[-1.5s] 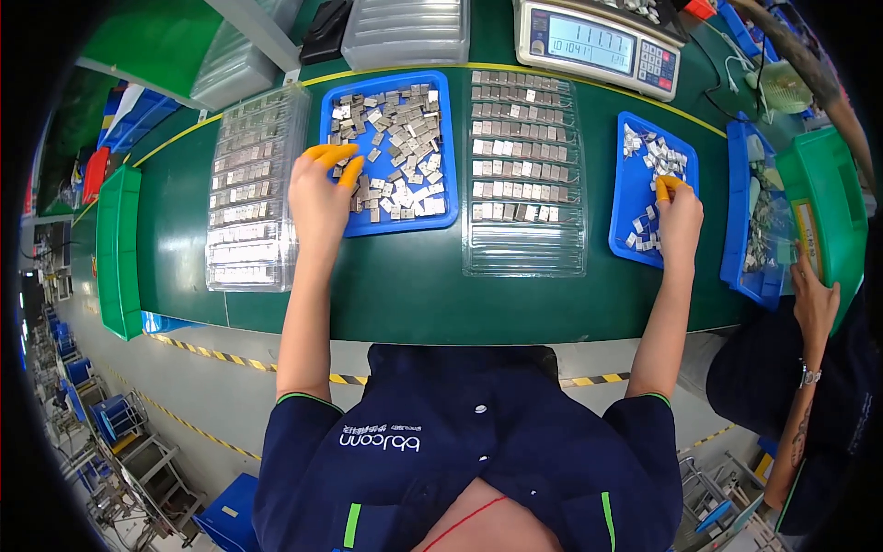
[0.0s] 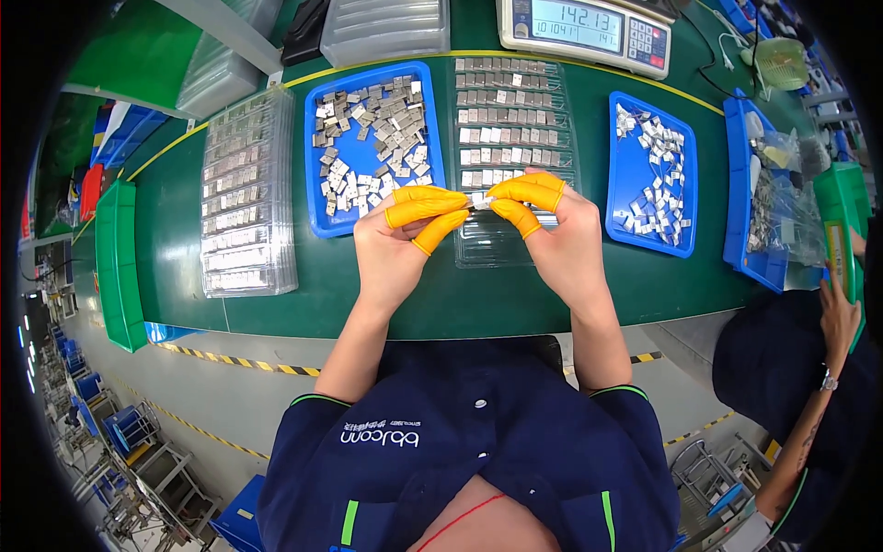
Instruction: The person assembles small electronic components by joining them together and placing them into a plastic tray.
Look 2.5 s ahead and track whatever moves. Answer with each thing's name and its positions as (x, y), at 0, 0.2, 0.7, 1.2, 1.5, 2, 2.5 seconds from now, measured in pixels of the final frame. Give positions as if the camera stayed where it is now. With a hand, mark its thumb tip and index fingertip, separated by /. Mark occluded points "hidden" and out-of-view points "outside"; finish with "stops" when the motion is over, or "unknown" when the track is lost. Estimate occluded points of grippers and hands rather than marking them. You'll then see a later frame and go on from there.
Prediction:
small metal connector shell: (469, 201) (476, 201) (491, 239) (502, 257) (508, 256) (509, 265) (556, 202)
white connector insert with wire: (481, 200) (489, 201) (502, 238) (506, 257) (511, 256) (513, 266) (557, 204)
left hand: (456, 219)/(457, 199) (464, 223)/(463, 204) (479, 245)/(482, 228) (492, 264)/(495, 250) (494, 257)/(495, 242) (495, 266)/(492, 249) (479, 237)/(482, 219)
right hand: (503, 207)/(502, 193) (514, 213)/(509, 196) (510, 246)/(501, 224) (505, 265)/(497, 251) (513, 259)/(504, 245) (513, 270)/(506, 249) (557, 220)/(562, 207)

